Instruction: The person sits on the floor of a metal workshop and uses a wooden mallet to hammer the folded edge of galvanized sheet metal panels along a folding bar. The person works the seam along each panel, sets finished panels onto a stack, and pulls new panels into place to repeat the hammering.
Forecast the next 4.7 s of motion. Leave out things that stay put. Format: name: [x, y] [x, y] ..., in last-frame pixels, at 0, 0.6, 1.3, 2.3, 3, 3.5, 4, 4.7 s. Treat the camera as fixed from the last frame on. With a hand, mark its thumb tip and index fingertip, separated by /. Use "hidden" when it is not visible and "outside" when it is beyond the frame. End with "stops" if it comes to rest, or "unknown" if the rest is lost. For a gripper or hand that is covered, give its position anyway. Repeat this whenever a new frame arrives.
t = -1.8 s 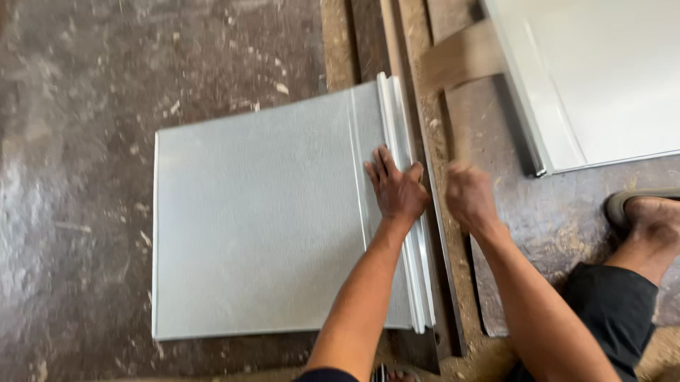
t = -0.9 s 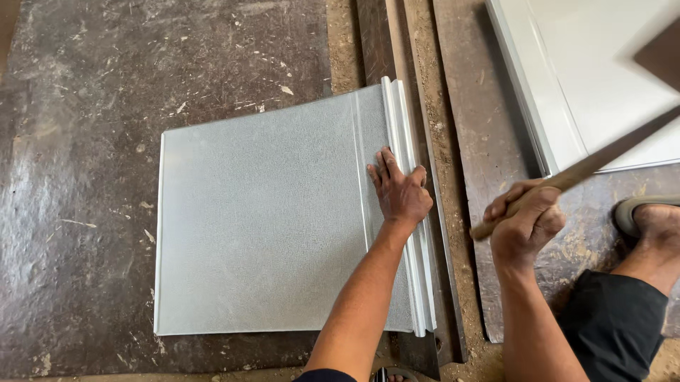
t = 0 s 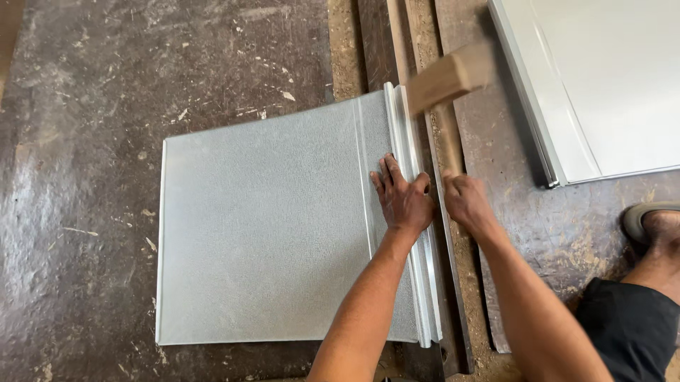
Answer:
wooden mallet: [448, 111] [486, 138] [597, 233] [489, 333] [486, 238] [566, 197] [514, 142] [521, 305]
left hand: [416, 194]/[425, 189] [420, 190]/[422, 171] [396, 190]/[395, 169] [402, 194]/[402, 174] [400, 192]/[400, 171] [400, 193]/[400, 171] [400, 194]/[399, 172] [419, 280]/[416, 252]
right hand: [462, 161]/[454, 192] [469, 202]/[465, 231] [505, 290]/[489, 311] outside [491, 299]/[478, 320] [491, 243]/[474, 264] [480, 194]/[468, 217] [511, 371]/outside

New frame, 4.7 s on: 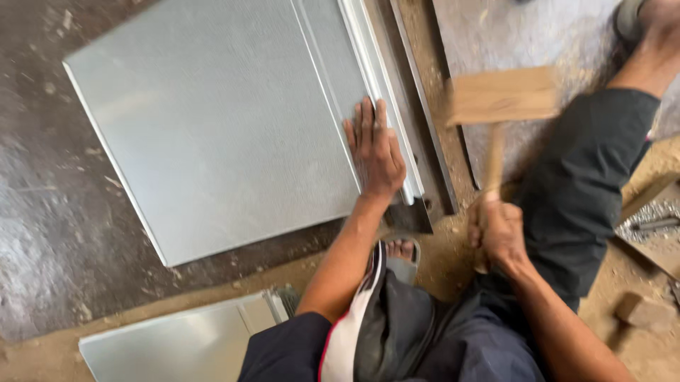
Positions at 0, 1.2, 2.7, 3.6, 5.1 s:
wooden mallet: [497, 129] [484, 192] [503, 61] outside outside
galvanized sheet metal panel: [239, 106] [232, 136] [201, 101] [190, 116] [201, 127]
left hand: [390, 133]/[382, 103] [391, 125]/[382, 96] [373, 52]/[355, 17] [372, 49]/[354, 15] [372, 44]/[352, 10]
right hand: [490, 194]/[475, 216] [494, 252]/[488, 275] [484, 126]/[474, 146] [467, 36]/[458, 54] [489, 47]/[477, 79]

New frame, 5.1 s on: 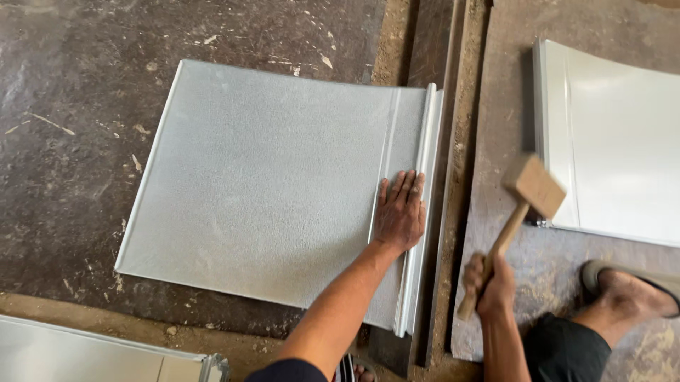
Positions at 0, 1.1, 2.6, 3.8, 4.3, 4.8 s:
wooden mallet: [522, 210] [456, 317] stops
galvanized sheet metal panel: [285, 191] [353, 234] outside outside stops
galvanized sheet metal panel: [96, 359] [96, 359] [96, 359] [96, 359] [96, 359] outside
left hand: [421, 201]/[419, 172] [178, 217]/[149, 206] [444, 284]/[448, 283] [462, 300]/[470, 283] outside outside
right hand: [496, 249]/[480, 267] [408, 290]/[425, 298] [583, 236]/[592, 227] [459, 371]/[451, 364] [440, 378]/[436, 377] outside/[440, 381]

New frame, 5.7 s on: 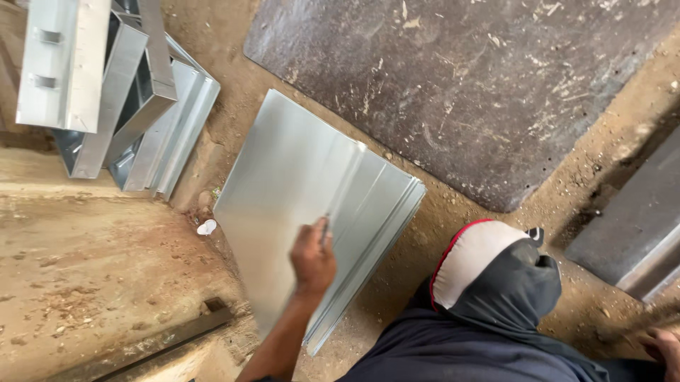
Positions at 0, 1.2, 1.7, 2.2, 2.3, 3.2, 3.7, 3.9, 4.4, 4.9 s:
galvanized sheet metal panel: [285, 207] [405, 110] [395, 109] outside outside outside [572, 60] [572, 59] [567, 61] [571, 56]
left hand: [323, 232]/[321, 219] [464, 200]/[483, 179] [355, 196]/[365, 186] [615, 188]/[664, 211] [623, 129]/[631, 96] [501, 155]/[501, 148] [457, 151]/[456, 151] [471, 164]/[467, 159] outside outside
right hand: [640, 311]/[634, 316] [522, 191]/[519, 185] [512, 192]/[517, 173] [593, 187]/[602, 184] [660, 198]/[667, 200] outside [679, 201]/outside outside outside outside

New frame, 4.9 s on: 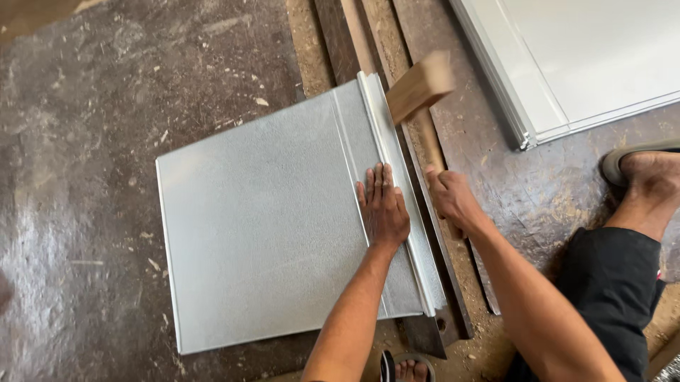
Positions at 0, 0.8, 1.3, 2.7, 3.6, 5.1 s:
wooden mallet: [423, 115] [453, 198] [480, 298] [480, 290] [474, 301] [514, 275]
galvanized sheet metal panel: [292, 218] [278, 229] [299, 203] [282, 220] [286, 214] [285, 211]
left hand: [396, 188]/[385, 164] [393, 192]/[388, 170] [398, 194]/[395, 168] [406, 190]/[415, 177] [403, 192]/[412, 179] [400, 188]/[407, 189]
right hand: [437, 164]/[437, 196] [468, 249]/[468, 280] [489, 357]/outside [482, 352]/[483, 377] [479, 361]/outside [498, 354]/[494, 369]

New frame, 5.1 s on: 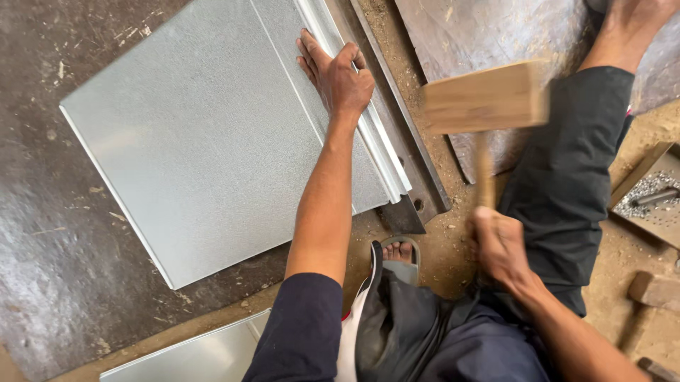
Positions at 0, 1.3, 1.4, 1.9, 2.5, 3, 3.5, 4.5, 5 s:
wooden mallet: [483, 136] [527, 203] [456, 197] [423, 103] [397, 29] outside outside outside outside
galvanized sheet metal panel: [234, 127] [226, 134] [227, 134] [231, 153] [234, 147] stops
left hand: [352, 68]/[361, 67] [357, 72]/[359, 67] [356, 71]/[359, 57] [343, 51]/[351, 36] [348, 53]/[355, 44] [344, 52]/[353, 50] [347, 55]/[353, 48] [347, 61]/[355, 44] [339, 38]/[325, 17]
right hand: [472, 217]/[469, 232] [486, 255]/[481, 278] [478, 253]/[479, 278] [439, 157]/[447, 180] [423, 92]/[426, 124] outside/[389, 24] [416, 31]/[419, 72] outside/[387, 28] [424, 32]/[419, 70]

